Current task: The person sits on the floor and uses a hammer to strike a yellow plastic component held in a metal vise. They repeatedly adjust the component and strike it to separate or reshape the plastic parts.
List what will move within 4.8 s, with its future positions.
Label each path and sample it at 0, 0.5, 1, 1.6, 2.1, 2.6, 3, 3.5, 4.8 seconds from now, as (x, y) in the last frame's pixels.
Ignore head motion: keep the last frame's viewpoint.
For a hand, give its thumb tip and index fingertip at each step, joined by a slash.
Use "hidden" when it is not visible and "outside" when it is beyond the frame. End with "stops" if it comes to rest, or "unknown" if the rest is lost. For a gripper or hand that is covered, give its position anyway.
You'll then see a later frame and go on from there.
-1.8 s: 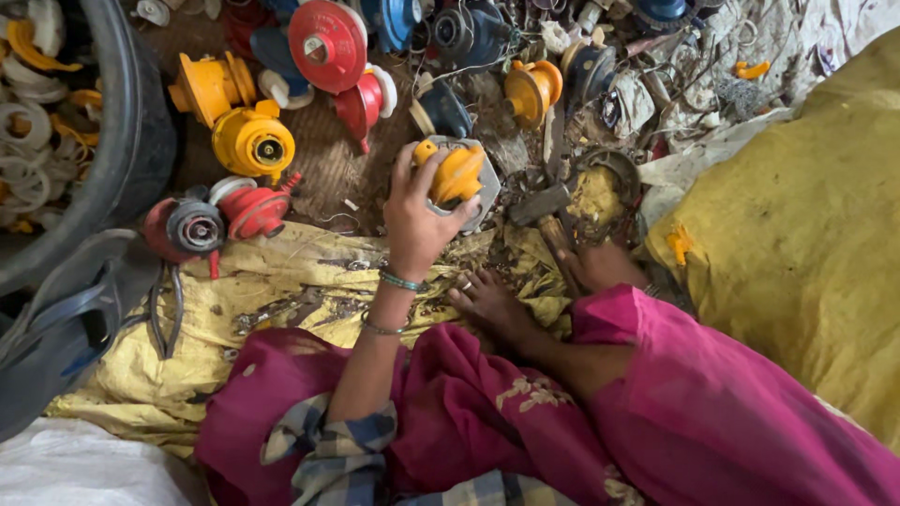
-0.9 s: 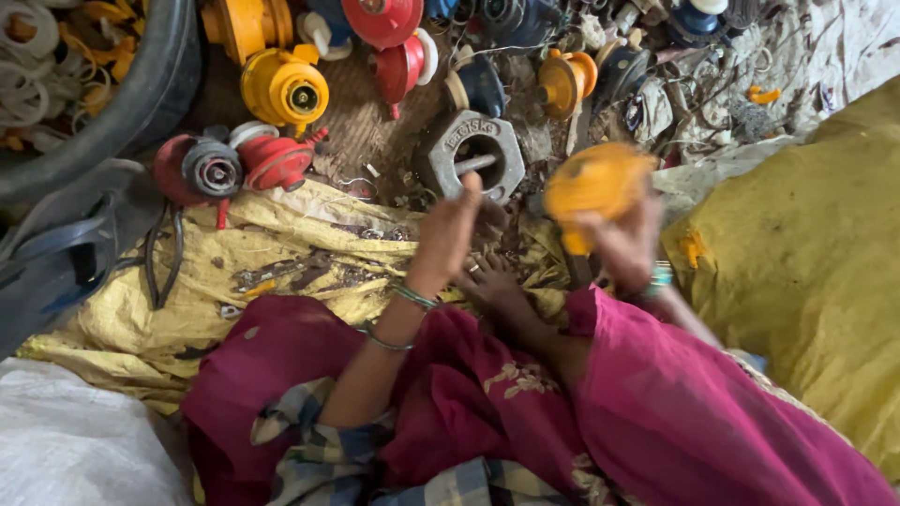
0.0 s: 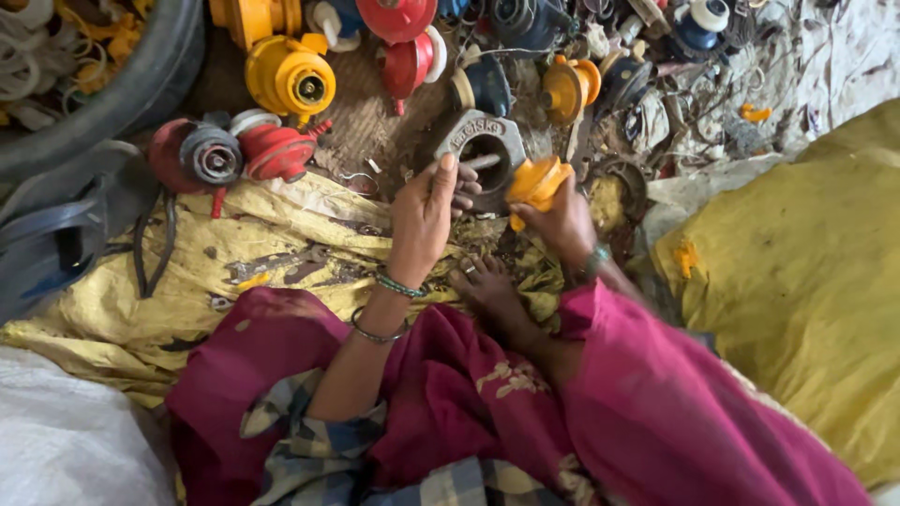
yellow plastic gas regulator: (537, 186) (535, 178) (537, 180) (537, 188) (511, 216) (511, 251) (585, 207) (540, 172) (497, 214)
left hand: (445, 159)/(471, 180) (441, 156)/(466, 175) (439, 156)/(463, 174) (439, 157)/(457, 169) (512, 248)/(505, 182) (504, 285)/(527, 210) (491, 206)/(484, 175) (432, 165)/(435, 160) (465, 191)/(481, 176)
right hand: (521, 209)/(544, 176) (524, 209)/(550, 176) (514, 217)/(531, 192) (523, 213)/(553, 185) (522, 251)/(535, 198) (548, 234)/(505, 235) (471, 290)/(456, 267) (518, 222)/(523, 185) (530, 237)/(537, 182)

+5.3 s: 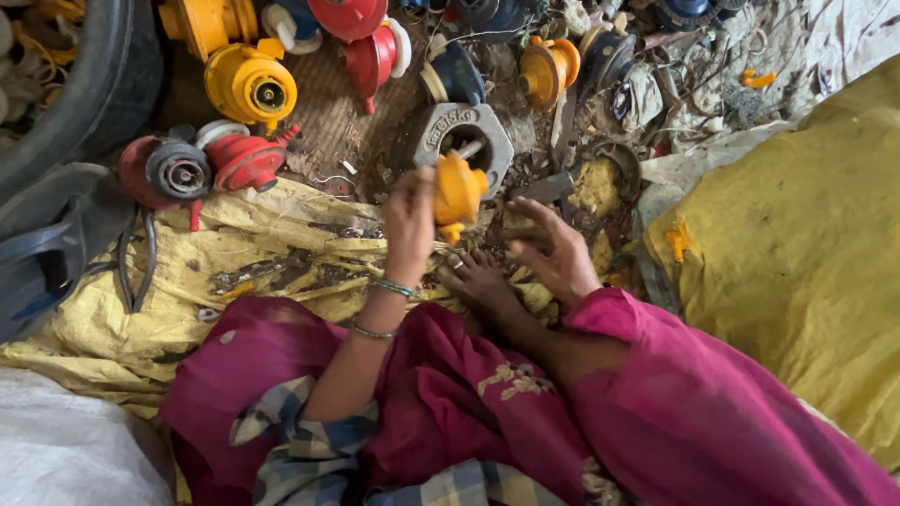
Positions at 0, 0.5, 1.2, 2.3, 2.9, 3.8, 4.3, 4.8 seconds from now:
yellow plastic gas regulator: (456, 193) (442, 183) (468, 192) (478, 179) (469, 167) (479, 188) stops
hammer with wooden handle: (546, 194) (546, 194) (545, 201) (643, 170) (728, 146) (834, 259) (854, 242) (830, 179)
left hand: (426, 172)/(439, 185) (409, 160)/(407, 175) (438, 170)/(435, 179) (450, 148)/(442, 182) (442, 143)/(434, 181) (454, 159)/(445, 194) stops
right hand: (516, 248)/(522, 200) (498, 264)/(493, 240) (451, 302)/(440, 272) (451, 291)/(443, 267) (448, 293)/(440, 266) (455, 297)/(440, 270) (449, 293)/(439, 272) (450, 289)/(440, 266)

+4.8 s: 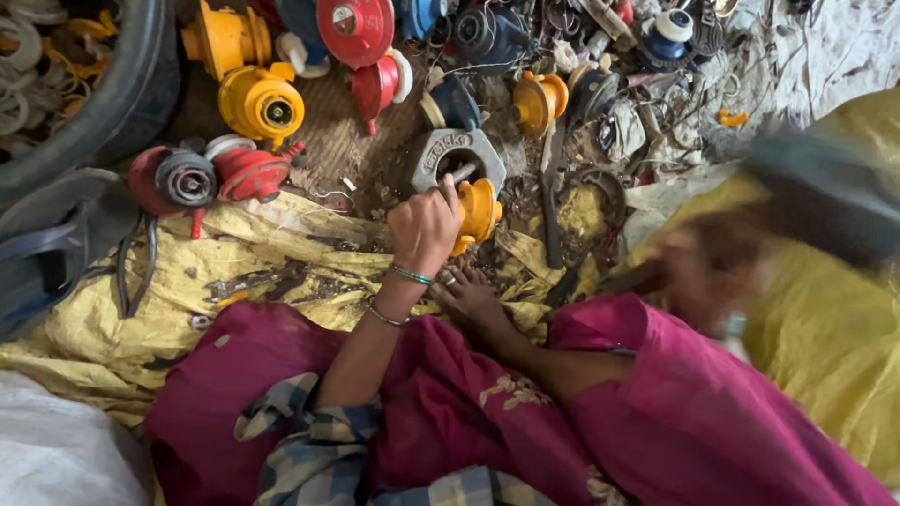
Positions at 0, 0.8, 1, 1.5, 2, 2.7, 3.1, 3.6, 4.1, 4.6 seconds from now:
hammer with wooden handle: (802, 211) (721, 279) (579, 207) (547, 219) (677, 259) (818, 246) (546, 214) (763, 285) (835, 277) (790, 217)

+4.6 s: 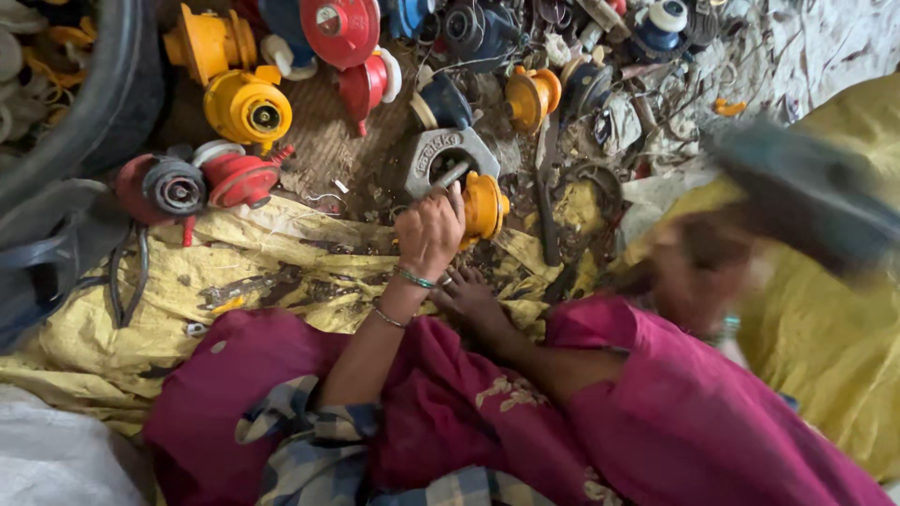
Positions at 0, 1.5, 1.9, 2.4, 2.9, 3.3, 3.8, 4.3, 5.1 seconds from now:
hammer with wooden handle: (787, 208) (532, 207) (730, 244) (619, 202) (536, 210) (701, 230) (818, 236) (573, 190) (523, 219)
left hand: (458, 184)/(446, 207) (449, 214)/(430, 209) (449, 217)/(434, 214) (451, 212)/(437, 208) (460, 211)/(442, 203) (447, 205)/(437, 203) (447, 208)/(433, 202) (441, 208)/(430, 200) (440, 195)/(449, 207)
right hand: (441, 314)/(431, 293) (435, 302)/(420, 286) (432, 302)/(420, 288) (438, 304)/(423, 282) (536, 259)/(555, 216) (442, 306)/(430, 288) (439, 299)/(422, 282) (437, 303)/(423, 283) (441, 306)/(430, 285)

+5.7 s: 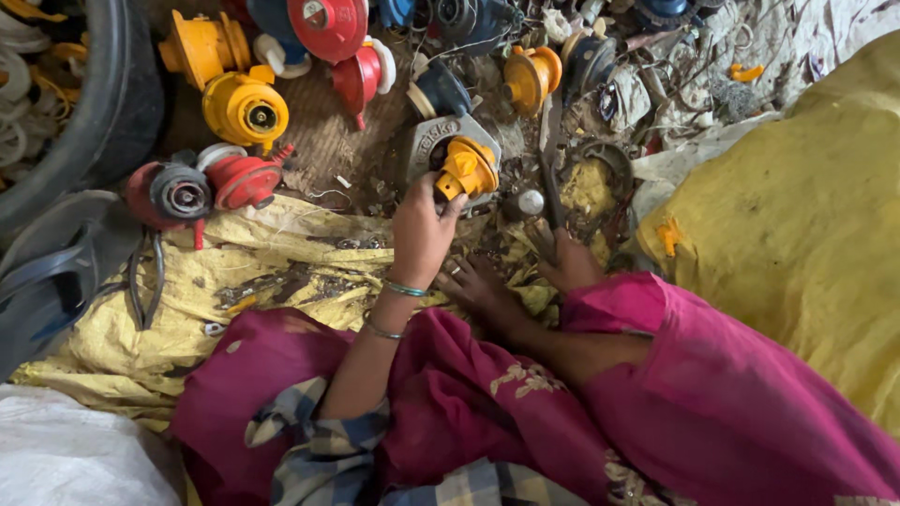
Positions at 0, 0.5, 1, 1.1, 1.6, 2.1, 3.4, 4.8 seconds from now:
yellow plastic gas regulator: (465, 169) (485, 183) (476, 196) (482, 205) (470, 187) (479, 190) (477, 188) (487, 203)
hammer with wooden handle: (530, 211) (532, 213) (527, 216) (529, 217) (528, 216) (529, 216) (698, 222) (547, 177)
left hand: (461, 197)/(439, 181) (446, 193)/(459, 212) (445, 200)/(455, 204) (454, 200)/(458, 203) (448, 198)/(448, 198) (458, 197)/(459, 199) (459, 194)/(444, 194) (467, 200)/(449, 190)

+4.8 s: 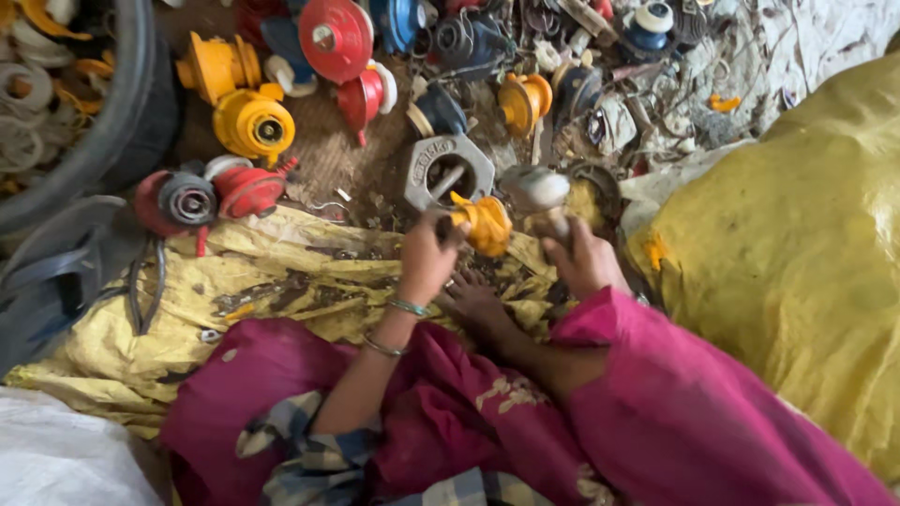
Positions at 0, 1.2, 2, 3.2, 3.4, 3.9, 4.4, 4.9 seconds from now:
yellow plastic gas regulator: (482, 224) (470, 210) (462, 207) (478, 203) (480, 201) (486, 204) (481, 195) (484, 202)
hammer with wooden handle: (540, 200) (588, 217) (526, 210) (531, 203) (699, 195) (572, 190) (536, 202) (713, 247)
left hand: (463, 219)/(446, 210) (450, 217)/(435, 214) (444, 213)/(436, 210) (451, 224)/(448, 213) (449, 222)/(449, 213) (464, 223)/(454, 211) (463, 219)/(454, 212) (460, 229)/(452, 217)
right hand: (446, 315)/(434, 296) (443, 330)/(428, 297) (443, 313)/(425, 292) (455, 318)/(445, 297) (455, 313)/(447, 296) (547, 238)/(554, 220) (544, 244)/(549, 227) (476, 295)/(477, 277)

